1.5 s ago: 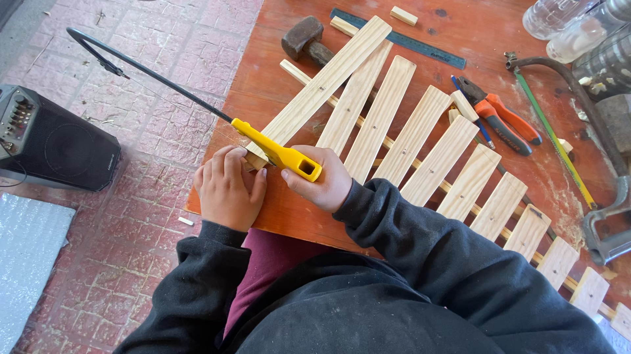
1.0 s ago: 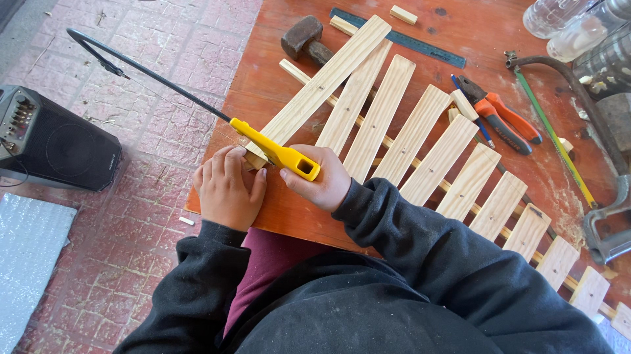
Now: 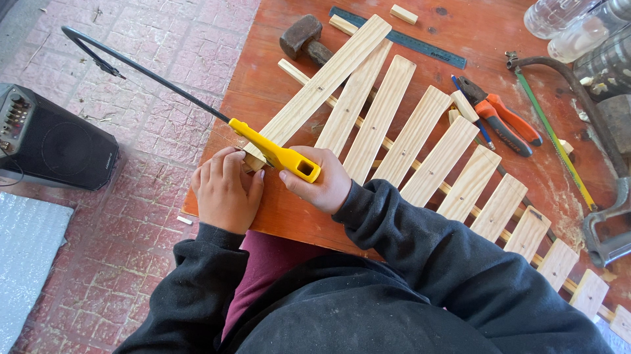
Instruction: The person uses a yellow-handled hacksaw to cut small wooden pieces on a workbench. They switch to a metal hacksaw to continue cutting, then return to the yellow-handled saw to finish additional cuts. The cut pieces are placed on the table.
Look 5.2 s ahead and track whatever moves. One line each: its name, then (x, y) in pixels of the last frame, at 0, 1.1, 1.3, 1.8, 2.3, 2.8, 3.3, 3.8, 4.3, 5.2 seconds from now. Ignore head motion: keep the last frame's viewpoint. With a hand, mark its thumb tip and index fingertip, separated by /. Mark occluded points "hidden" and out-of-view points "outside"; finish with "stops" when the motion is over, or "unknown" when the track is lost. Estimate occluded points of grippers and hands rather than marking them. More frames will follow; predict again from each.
yellow-handled hacksaw: (257, 140) (258, 140) (257, 140) (258, 145) (266, 143) (287, 141) (286, 154) (286, 152) (290, 155) (264, 150)
right hand: (282, 172)/(281, 172) (282, 172)/(281, 174) (281, 172)/(282, 174) (284, 176)/(288, 179) (290, 184)/(295, 185) (309, 181)/(316, 185) (311, 190)/(316, 196) (310, 189)/(314, 195) (312, 187)/(315, 196) (288, 185)/(293, 186)

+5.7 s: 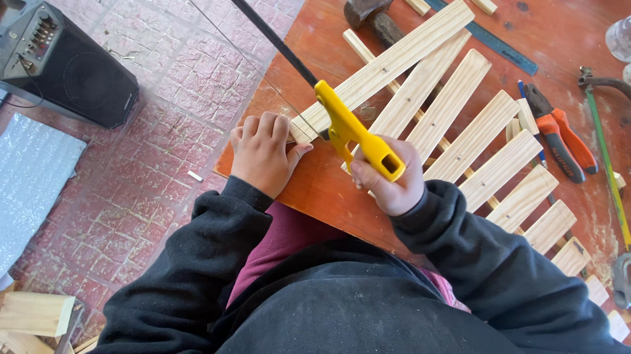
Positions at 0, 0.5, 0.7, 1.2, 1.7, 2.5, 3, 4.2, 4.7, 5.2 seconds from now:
yellow-handled hacksaw: (337, 108) (342, 129) (346, 133) (351, 140) (345, 144) (346, 147) (348, 137) (325, 117) (333, 135) (311, 99)
right hand: (350, 165)/(355, 174) (362, 179)/(364, 183) (366, 182)/(368, 188) (362, 182)/(367, 193) (363, 187)/(371, 198) (364, 189)/(371, 200) (361, 181)/(367, 194) (345, 164)/(350, 173) (351, 175)/(358, 185) (330, 146)/(336, 151)

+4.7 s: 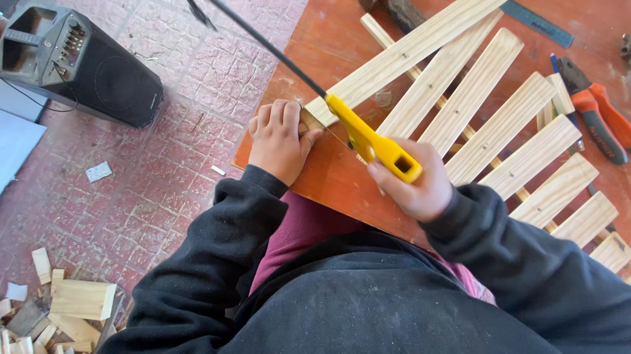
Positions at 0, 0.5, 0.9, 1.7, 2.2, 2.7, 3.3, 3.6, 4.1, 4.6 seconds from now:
yellow-handled hacksaw: (348, 119) (324, 83) (353, 100) (382, 119) (363, 106) (330, 84) (363, 107) (367, 113) (377, 116) (331, 92)
wooden slat assembly on a thin rail: (404, 55) (398, 49) (401, 49) (402, 52) (400, 46) stops
left hand: (325, 132)/(297, 110) (321, 129)/(296, 113) (324, 129)/(297, 113) (323, 127)/(297, 114) (327, 132)/(299, 115) (323, 129)/(296, 113) (316, 134)/(299, 115) (315, 143)/(314, 127) (316, 132)/(312, 132) (318, 130)/(316, 131)
right hand: (367, 159)/(375, 170) (345, 130)/(351, 136) (375, 152)/(381, 160) (407, 171)/(420, 181) (378, 153)/(389, 172) (352, 135)/(358, 145) (384, 159)/(387, 170) (391, 165)/(394, 173) (401, 166)/(413, 183) (353, 136)/(365, 151)

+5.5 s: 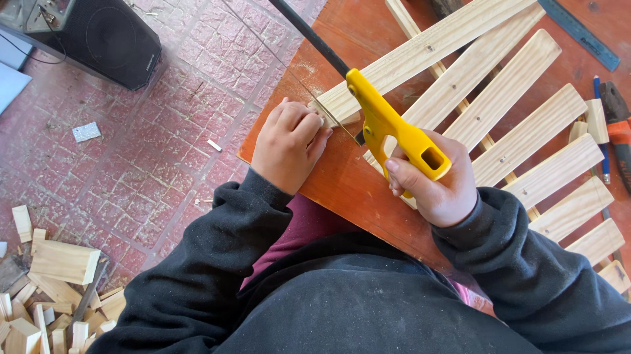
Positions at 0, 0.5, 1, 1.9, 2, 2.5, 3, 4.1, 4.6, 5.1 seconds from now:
yellow-handled hacksaw: (371, 99) (392, 118) (410, 130) (350, 88) (358, 95) (373, 105) (362, 103) (360, 99) (364, 119) (373, 105)
right hand: (389, 162)/(391, 170) (412, 183)/(413, 190) (432, 194)/(441, 211) (367, 146)/(372, 155) (372, 157)/(378, 166) (383, 168)/(390, 182) (380, 160)/(386, 173) (374, 153)/(380, 163) (378, 166)/(384, 174) (380, 163)/(386, 173)

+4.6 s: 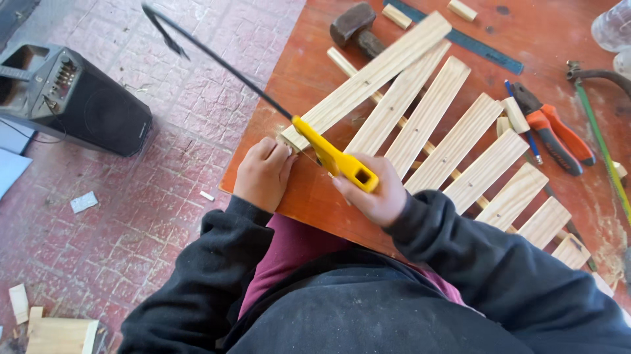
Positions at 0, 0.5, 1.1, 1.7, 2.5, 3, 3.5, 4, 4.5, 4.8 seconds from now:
yellow-handled hacksaw: (314, 139) (320, 128) (313, 125) (326, 141) (301, 120) (340, 148) (307, 114) (336, 149) (306, 116) (332, 148)
right hand: (332, 174)/(339, 181) (335, 173)/(342, 180) (331, 167)/(336, 175) (344, 188)/(351, 194) (324, 164)/(329, 170) (357, 196)/(363, 203) (326, 158)/(334, 173) (351, 196)/(357, 201) (327, 160)/(331, 169) (349, 189)/(357, 199)

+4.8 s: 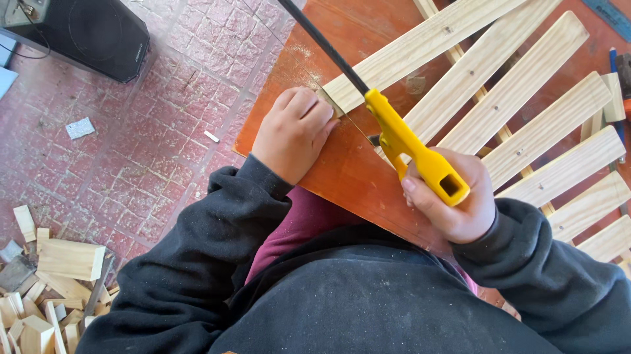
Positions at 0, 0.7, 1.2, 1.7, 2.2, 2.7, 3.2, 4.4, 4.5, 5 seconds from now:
yellow-handled hacksaw: (388, 119) (402, 94) (405, 102) (409, 111) (395, 122) (396, 119) (392, 127) (397, 130) (398, 130) (403, 125)
left hand: (336, 117)/(325, 115) (329, 114)/(309, 107) (326, 114)/(303, 89) (314, 92)/(298, 90) (320, 118)/(309, 97) (327, 116)/(320, 108) (327, 116)/(315, 112) (330, 116)/(324, 107) stops
right hand: (402, 177)/(409, 190) (414, 169)/(422, 177) (419, 173)/(418, 182) (430, 176)/(433, 187) (414, 182)/(414, 186) (414, 181)/(417, 185) (412, 191)/(418, 197) (414, 194)/(417, 197) (415, 194)/(417, 197) (420, 191)/(418, 192)

